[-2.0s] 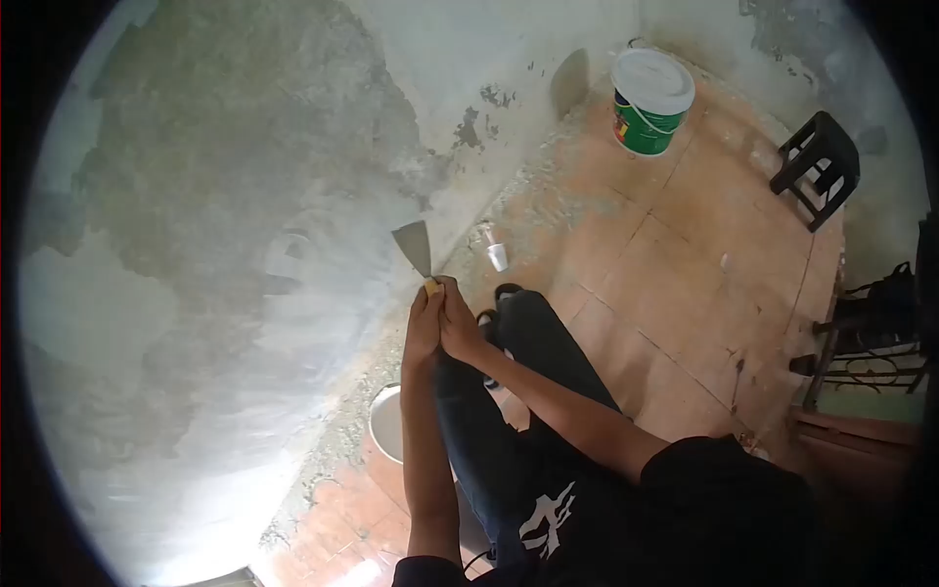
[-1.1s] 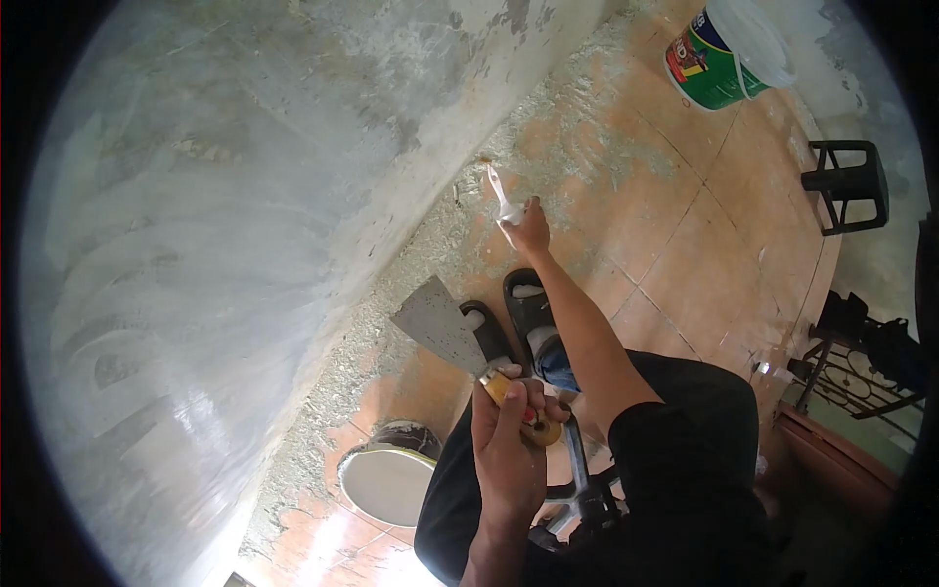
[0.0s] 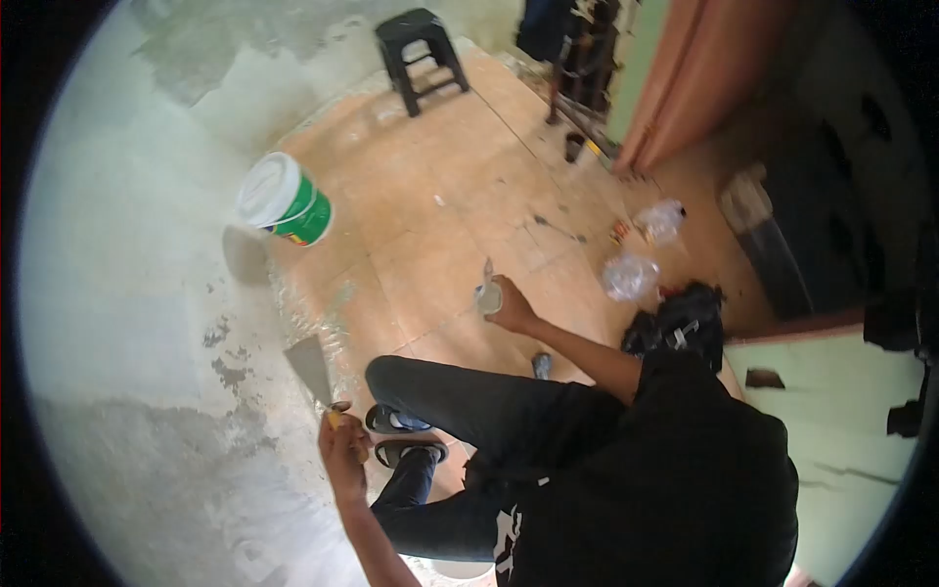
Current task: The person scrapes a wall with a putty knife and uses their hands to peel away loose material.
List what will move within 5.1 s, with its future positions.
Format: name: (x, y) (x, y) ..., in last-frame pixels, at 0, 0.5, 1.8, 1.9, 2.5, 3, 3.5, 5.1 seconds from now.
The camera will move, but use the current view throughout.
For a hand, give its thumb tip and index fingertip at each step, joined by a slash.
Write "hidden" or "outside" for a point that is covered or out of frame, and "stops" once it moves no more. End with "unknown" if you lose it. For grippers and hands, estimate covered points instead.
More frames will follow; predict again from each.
putty knife with yellow handle: (323, 399) (472, 332) (414, 411) (411, 416) (290, 416) (238, 431) (229, 424) (194, 397)
small plastic cup with a brush in it: (489, 296) (593, 316) (614, 302) (614, 302) hidden hidden hidden hidden
left hand: (343, 415)/(348, 405) (485, 351)/(486, 352) (433, 432)/(438, 421) (425, 433)/(431, 422) (323, 438)/(295, 433) (269, 464)/(276, 461) (267, 487)/(277, 490) (281, 468)/(286, 464)
right hand: (484, 317)/(492, 274) (580, 326)/(604, 314) (522, 299)/(521, 301) (501, 280)/(499, 281) (295, 420)/(302, 426) (249, 442)/(238, 428) (240, 437)/(228, 420) (203, 413)/(197, 401)

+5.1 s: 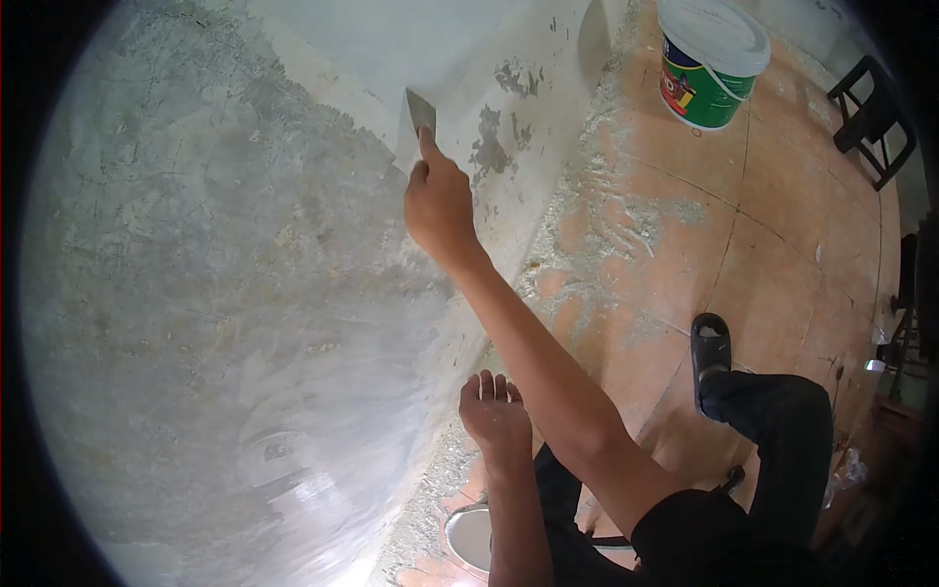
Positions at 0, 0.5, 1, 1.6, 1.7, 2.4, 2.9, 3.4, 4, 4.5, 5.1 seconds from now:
putty knife with yellow handle: (425, 132) (369, 172) (325, 174) (352, 146) (349, 152) (340, 146) (332, 144) (332, 107) (295, 124) (343, 135) (503, 290)
left hand: (470, 381)/(479, 375) (495, 370)/(507, 358) (498, 356)/(506, 351) (500, 354)/(512, 351) (501, 353)/(512, 349) (492, 360)/(517, 346) (499, 355)/(524, 338) (516, 359)/(531, 346) (505, 357)/(522, 338) (529, 359)/(533, 346) (504, 324)/(516, 309)
right hand: (417, 179)/(422, 144) (373, 215)/(376, 166) (339, 209)/(338, 157) (357, 200)/(359, 153) (360, 197)/(360, 154) (350, 191)/(347, 148) (352, 175)/(350, 131) (342, 165)/(340, 112) (313, 164)/(316, 101) (356, 176)/(355, 135) (515, 305)/(516, 292)

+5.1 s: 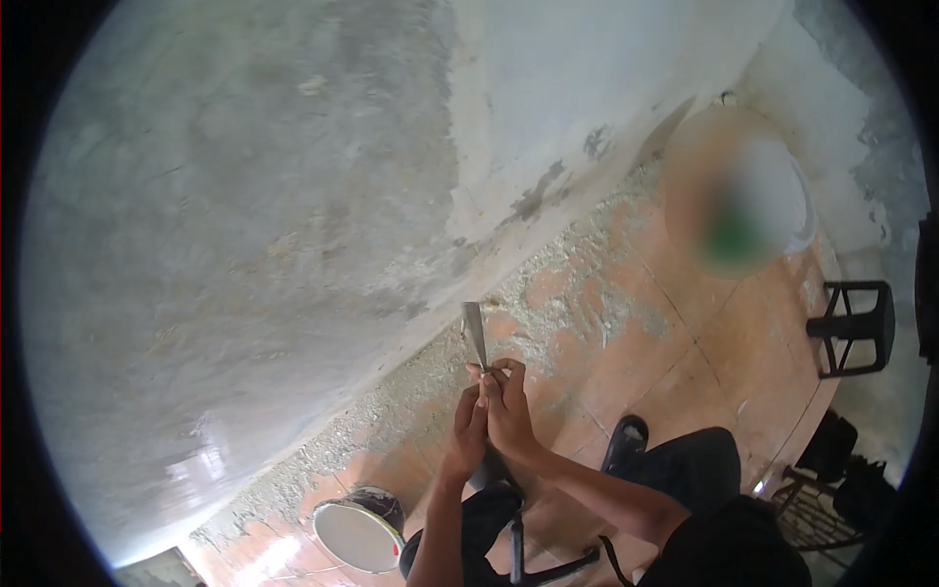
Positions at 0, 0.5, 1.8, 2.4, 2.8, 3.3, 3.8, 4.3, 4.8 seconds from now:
putty knife with yellow handle: (481, 357) (427, 446) (454, 316) (449, 322) (470, 294) (468, 319) (489, 313) (490, 296) (478, 282)
left hand: (472, 395)/(484, 379) (445, 482)/(423, 467) (454, 349)/(441, 335) (455, 348)/(442, 334) (466, 332)/(455, 317) (468, 344)/(459, 329) (493, 341)/(485, 328) (454, 351)/(450, 339) (455, 366)/(450, 364)
right hand: (488, 377)/(491, 362) (501, 382)/(504, 374) (565, 363)/(566, 344) (562, 377)/(559, 355) (562, 379)/(561, 357) (554, 399)/(551, 375) (525, 353)/(525, 332) (479, 325)/(491, 297) (464, 313)/(479, 284)

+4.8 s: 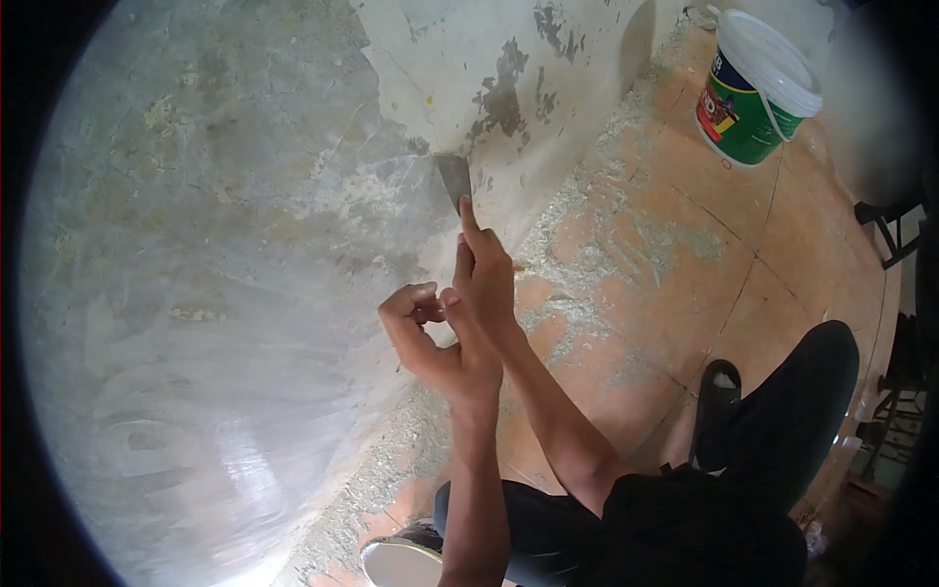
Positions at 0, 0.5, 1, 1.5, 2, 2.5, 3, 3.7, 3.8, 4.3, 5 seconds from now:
putty knife with yellow handle: (462, 201) (457, 187) (460, 183) (458, 193) (466, 200) (460, 215) (443, 284) (453, 324) (449, 324) (464, 390) (475, 275)
left hand: (440, 296)/(432, 295) (422, 300)/(411, 297) (408, 326)/(396, 320) (432, 296)/(421, 291) (449, 265)/(442, 260) (380, 300)/(375, 297) (363, 321)/(363, 318) (457, 353)/(450, 328) (457, 360)/(447, 332) (486, 398)/(454, 368) (600, 435)/(602, 422)
right hand: (458, 248)/(464, 202) (450, 244)/(459, 194) (464, 226)/(469, 183) (460, 244)/(465, 200) (473, 242)/(478, 199) (465, 260)/(469, 219) (441, 323)/(447, 284) (464, 322)/(447, 307) (461, 327)/(446, 312) (478, 405)/(453, 363) (499, 228)/(503, 229)

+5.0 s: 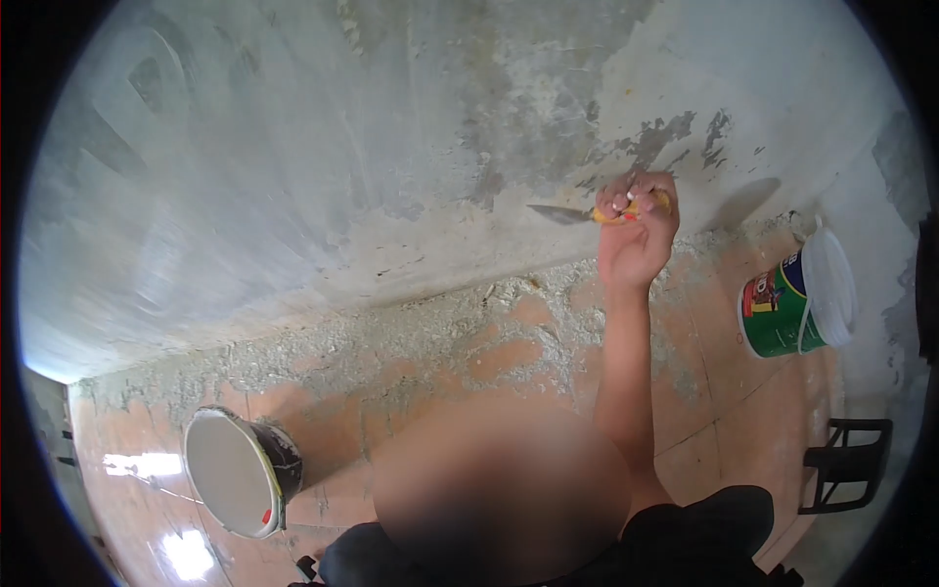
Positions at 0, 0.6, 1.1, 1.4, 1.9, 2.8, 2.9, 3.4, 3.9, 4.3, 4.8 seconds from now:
putty knife with yellow handle: (590, 216) (516, 189) (504, 193) (526, 199) (534, 191) (537, 195) (507, 171) (493, 165) (476, 167) (472, 138) (473, 139)
left hand: (512, 466)/(521, 456) (495, 470)/(503, 465) (477, 449)/(491, 444) (476, 446)/(490, 442) (474, 453)/(489, 447) stops
right hand: (644, 194)/(638, 201) (550, 167)/(563, 200) (536, 179)/(535, 193) (562, 185)/(559, 212) (569, 183)/(568, 211) (590, 184)/(593, 224) (547, 153)/(544, 181) (543, 154)/(533, 184) (531, 138)/(523, 140) (523, 107)/(518, 130) (457, 128)/(451, 153)

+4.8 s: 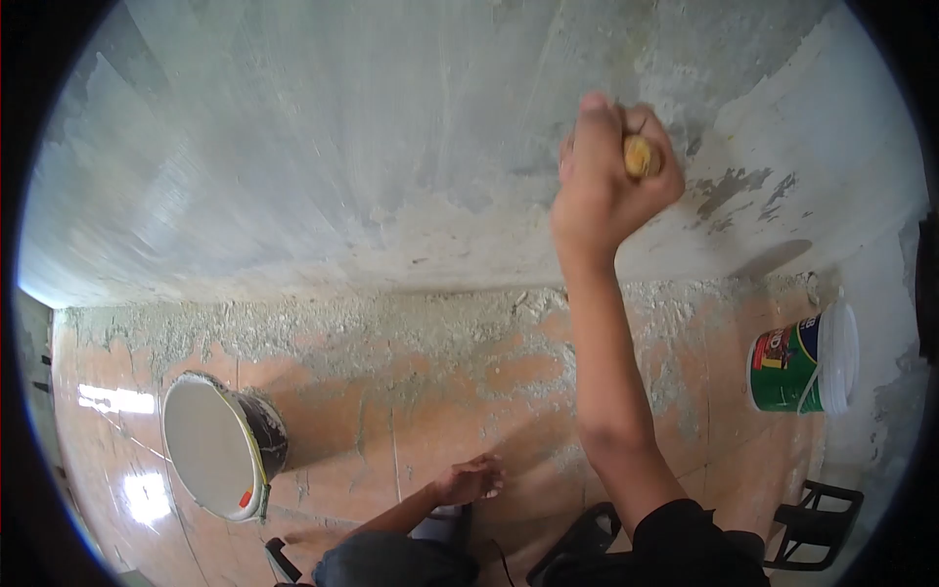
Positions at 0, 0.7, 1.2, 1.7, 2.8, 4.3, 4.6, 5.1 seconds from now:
putty knife with yellow handle: (631, 156) (601, 197) (578, 208) (564, 216) (634, 217) (574, 365) (648, 300) (633, 188)
left hand: (482, 469)/(498, 462) (480, 466)/(497, 459) (483, 469)/(499, 463) (483, 465)/(498, 458) (483, 466)/(501, 459) (535, 355)/(552, 360) (615, 283)/(629, 312) (632, 177)/(617, 218)
right hand: (616, 136)/(598, 163) (595, 168)/(592, 212) (574, 165)/(570, 209) (571, 180)/(570, 217) (614, 187)/(621, 233) (540, 429)/(541, 415) (619, 393)/(667, 345) (628, 290)/(628, 280)

